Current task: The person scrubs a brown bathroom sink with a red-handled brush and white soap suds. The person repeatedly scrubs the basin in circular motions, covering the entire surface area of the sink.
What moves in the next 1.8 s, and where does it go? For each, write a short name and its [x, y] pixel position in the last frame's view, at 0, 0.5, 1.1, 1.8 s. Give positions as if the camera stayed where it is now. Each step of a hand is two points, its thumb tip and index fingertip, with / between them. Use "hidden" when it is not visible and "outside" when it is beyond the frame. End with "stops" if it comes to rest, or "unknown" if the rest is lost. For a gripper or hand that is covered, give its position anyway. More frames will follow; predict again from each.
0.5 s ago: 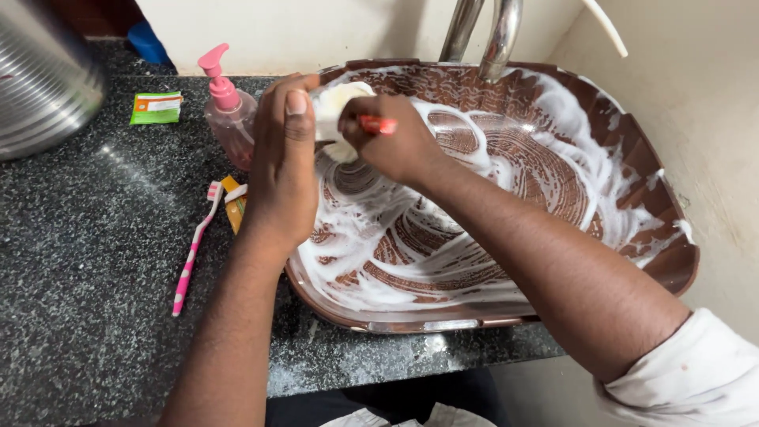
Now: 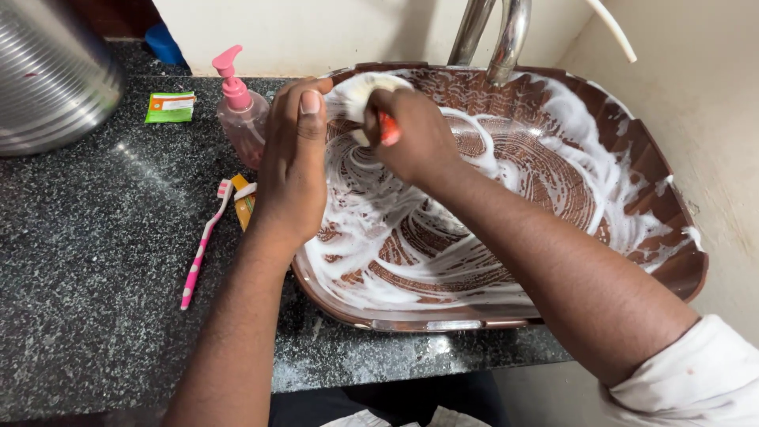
red-handled scrub brush: [375, 111] [412, 110] [459, 111] [560, 127]
left hand: [304, 101]/[325, 87] [317, 103]/[329, 93] [341, 114]/[346, 113] [345, 113]/[350, 118]
right hand: [365, 127]/[369, 128] [395, 132]/[402, 123] [457, 133]/[450, 122] [557, 130]/[571, 144]

